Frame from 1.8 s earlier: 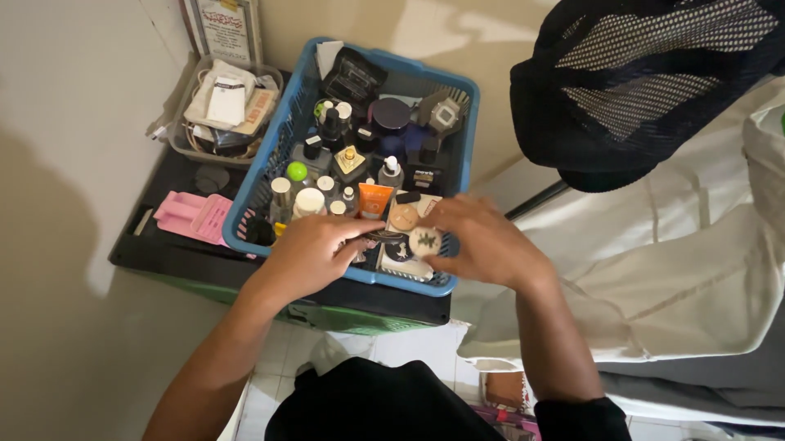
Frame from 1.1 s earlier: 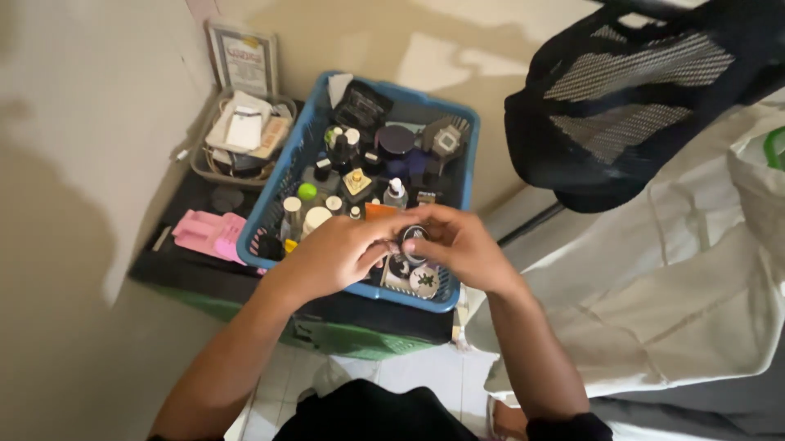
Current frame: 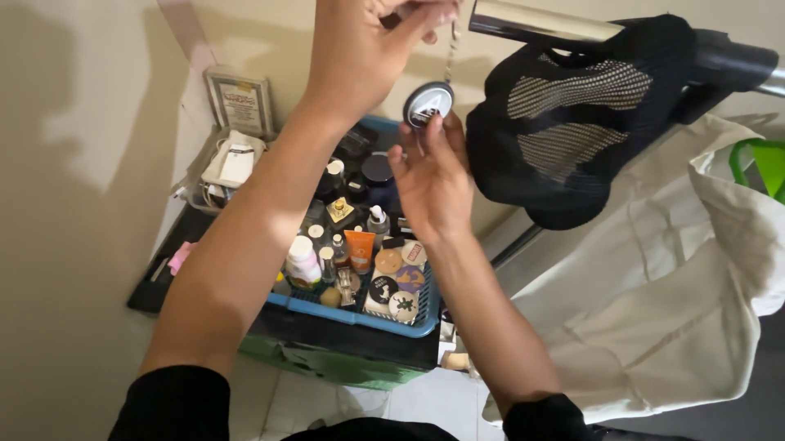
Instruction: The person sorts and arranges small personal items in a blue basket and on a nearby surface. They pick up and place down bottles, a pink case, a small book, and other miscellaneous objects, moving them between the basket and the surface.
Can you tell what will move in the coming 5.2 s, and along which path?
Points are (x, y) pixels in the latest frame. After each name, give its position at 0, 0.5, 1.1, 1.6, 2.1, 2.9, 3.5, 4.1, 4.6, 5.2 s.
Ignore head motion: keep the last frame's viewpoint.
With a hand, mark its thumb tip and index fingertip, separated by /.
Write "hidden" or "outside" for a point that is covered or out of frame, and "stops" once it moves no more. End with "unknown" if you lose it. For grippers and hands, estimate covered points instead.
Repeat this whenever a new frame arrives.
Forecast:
black round keychain with triangle logo: (428, 105) (422, 193) (403, 238) (406, 262) (398, 269) (404, 267) stops
silver metal wristwatch: (346, 287) (346, 287) (346, 287) (346, 287) (346, 287) (346, 287) (346, 287) (346, 287) (332, 280) (310, 269)
left hand: (452, 4)/(450, 7) (393, 175)/(394, 171) (365, 262)/(363, 254) (380, 281)/(387, 277) (355, 280)/(363, 274) (370, 298)/(380, 304) (282, 259)/(264, 291) (246, 257)/(244, 258) (267, 270)/(267, 270) (288, 283)/(287, 266)
right hand: (434, 125)/(436, 116) (433, 193)/(436, 179) (405, 238)/(403, 219) (406, 262)/(398, 249) (395, 255)/(388, 253) (407, 249)/(403, 250) (390, 255)/(398, 260) (339, 263)/(339, 261) (363, 287)/(363, 296) (350, 275)/(342, 268)

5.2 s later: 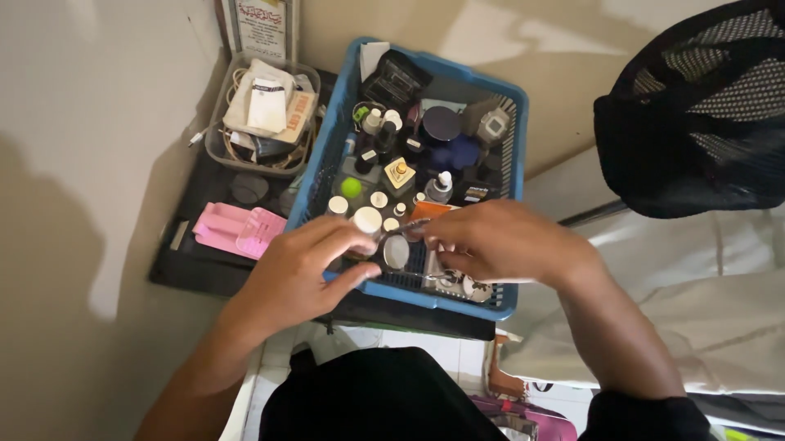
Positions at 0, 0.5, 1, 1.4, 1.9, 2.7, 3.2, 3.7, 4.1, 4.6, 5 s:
silver metal wristwatch: (397, 251) (387, 258) (383, 264) (385, 257) (390, 256) (385, 250) (373, 222) (382, 220) (363, 194) (237, 146) (226, 117)
grey digital watch on stand: (491, 124) (491, 124) (491, 124) (491, 124) (491, 124) (491, 124) (495, 116) (484, 117) (495, 90) (395, 117) (303, 75)
left hand: (373, 267)/(374, 249) (415, 279)/(389, 212) (407, 293)/(391, 239) (405, 273)/(392, 228) (410, 286)/(393, 226) (408, 273)/(390, 212) (391, 247)/(378, 193) (396, 246)/(388, 194) (366, 219)/(359, 168) (240, 164)/(219, 124) (221, 130)/(201, 100)
right hand: (444, 259)/(434, 251) (439, 279)/(397, 243) (423, 263)/(410, 239) (421, 248)/(415, 222) (429, 240)/(424, 217) (418, 249)/(404, 224) (492, 127)/(506, 95) (466, 128)/(487, 94) (476, 110)/(503, 57) (391, 159)/(381, 80) (299, 115)/(286, 48)

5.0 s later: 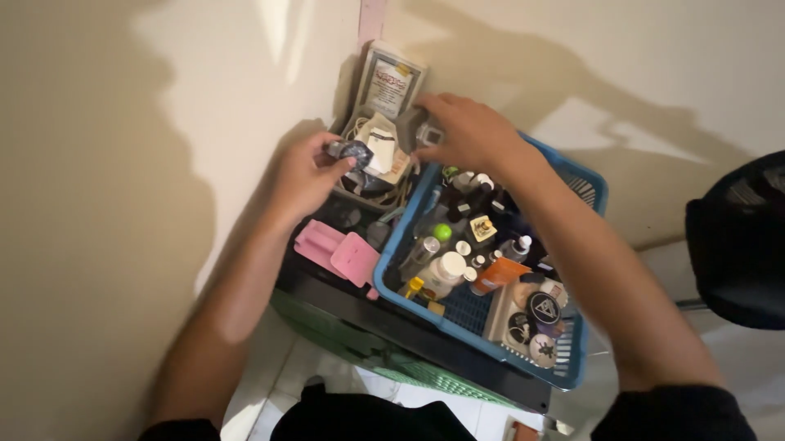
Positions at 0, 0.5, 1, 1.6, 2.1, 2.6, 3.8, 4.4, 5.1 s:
silver metal wristwatch: (353, 154) (361, 182) (354, 176) (366, 174) (359, 170) (357, 178) (353, 169) stops
grey digital watch on stand: (423, 134) (396, 158) (395, 150) (399, 159) (398, 156) (398, 146) (399, 125) (404, 116) (340, 135)
left hand: (349, 164)/(340, 138) (356, 192)/(360, 179) (352, 190)/(349, 174) (366, 181)/(355, 177) (356, 178)/(345, 171) (353, 189)/(342, 180) (355, 197)/(345, 159) (360, 201)/(347, 162) (339, 152)/(333, 127)
right hand: (412, 164)/(414, 112) (393, 183)/(390, 139) (399, 174)/(394, 129) (402, 178)/(394, 138) (397, 174)/(396, 140) (395, 160)/(401, 125) (394, 151)/(408, 116) (398, 149)/(410, 110) (376, 119)/(362, 105)

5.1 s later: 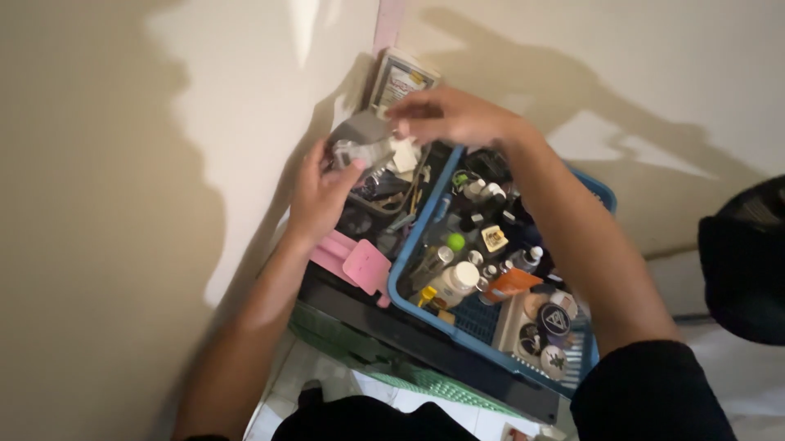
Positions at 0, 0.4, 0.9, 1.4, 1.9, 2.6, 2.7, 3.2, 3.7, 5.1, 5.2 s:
grey digital watch on stand: (359, 145) (345, 190) (346, 199) (341, 264) (329, 301) (316, 306) (315, 305) (313, 309) (312, 311) (306, 330) (306, 328)
small white book with Arabic title: (404, 83) (402, 89) (399, 92) (400, 152) (362, 230) (336, 229) (333, 228) (329, 229) (330, 235) (316, 249) (317, 247)
grey plastic tub of cables: (384, 175) (384, 175) (384, 175) (384, 175) (384, 175) (389, 161) (383, 158) (380, 154) (378, 156) (367, 156) (374, 150)
left hand: (360, 162)/(352, 137) (337, 192)/(350, 187) (342, 202)/(349, 181) (341, 254)/(356, 204) (354, 268)/(360, 267) (328, 276)/(340, 256) (326, 275)/(338, 257) (322, 280)/(334, 263) (324, 282)/(335, 269) (316, 299)/(324, 289) (315, 297)/(324, 285)
right hand: (399, 131)/(381, 115) (423, 85)/(438, 72) (427, 89)/(427, 81) (432, 120)/(422, 113) (379, 188)/(354, 177) (423, 189)/(432, 189) (431, 180)/(419, 186) (407, 183)/(425, 173) (420, 184)/(424, 184) (375, 181)/(379, 173) (357, 200)/(361, 194)

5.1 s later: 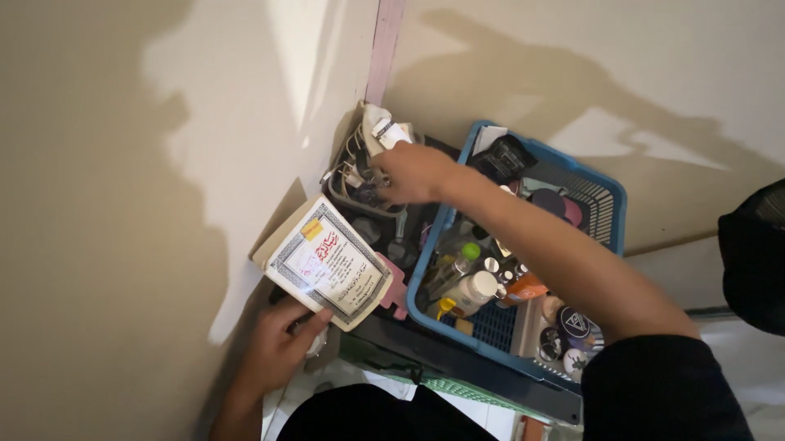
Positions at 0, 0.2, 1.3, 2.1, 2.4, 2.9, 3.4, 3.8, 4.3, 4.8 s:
grey digital watch on stand: (320, 345) (320, 344) (327, 329) (327, 338) (322, 338) (328, 335) (326, 333) (327, 332) (327, 327) (332, 324)
small white book with Arabic title: (325, 263) (326, 262) (334, 249) (335, 257) (330, 256) (337, 255) (334, 254) (335, 255) (336, 249) (344, 248)
grey plastic tub of cables: (370, 164) (377, 158) (395, 162) (393, 167) (396, 164) (394, 149) (397, 146) (398, 144) (406, 145) (406, 145)
left hand: (328, 314)/(336, 302) (327, 313)/(336, 299) (335, 301)/(343, 286) (335, 307)/(344, 295) (331, 306)/(340, 295) (338, 305)/(347, 292) (336, 304)/(344, 289) (337, 303)/(346, 290) (336, 298)/(345, 285) (342, 295)/(351, 287)
right hand: (380, 190)/(384, 181) (363, 210)/(367, 203) (408, 180)/(411, 176) (417, 125)/(413, 125) (417, 131)/(413, 130) (403, 180)/(397, 182) (412, 167)/(412, 171) (411, 167)/(410, 167) (411, 103)/(420, 106) (414, 113)/(406, 98)

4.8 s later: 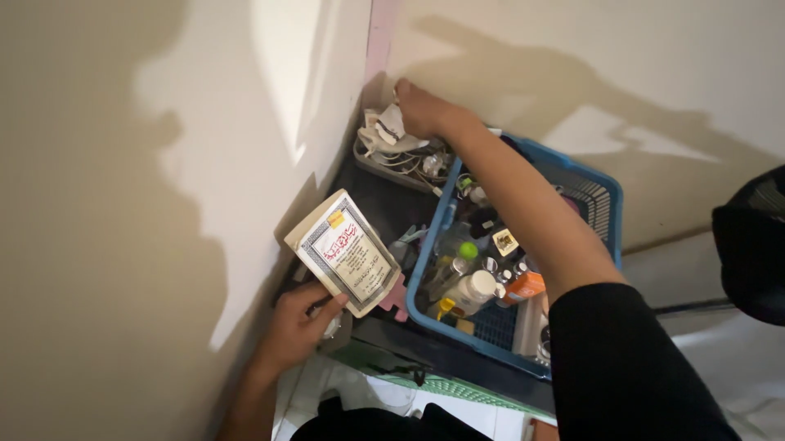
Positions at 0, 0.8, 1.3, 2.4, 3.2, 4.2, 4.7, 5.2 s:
grey digital watch on stand: (335, 328) (336, 320) (353, 296) (368, 198) (376, 194) (383, 201) (384, 202) (385, 194)
small white book with Arabic title: (345, 252) (346, 246) (366, 213) (523, 122) (528, 140) (520, 154) (500, 124) (439, 100)
left hand: (345, 299)/(353, 291) (346, 292)/(354, 283) (368, 262)/(367, 269) (384, 224)/(369, 169) (379, 222)/(380, 179) (362, 212)/(393, 185) (373, 215)/(391, 185) (390, 200)/(391, 166)
right hand: (409, 118)/(400, 104) (411, 131)/(418, 128) (379, 209)/(357, 177) (536, 135)/(540, 104) (538, 152)/(542, 121) (523, 163)/(533, 132) (511, 136)/(529, 103) (452, 105)/(459, 91)

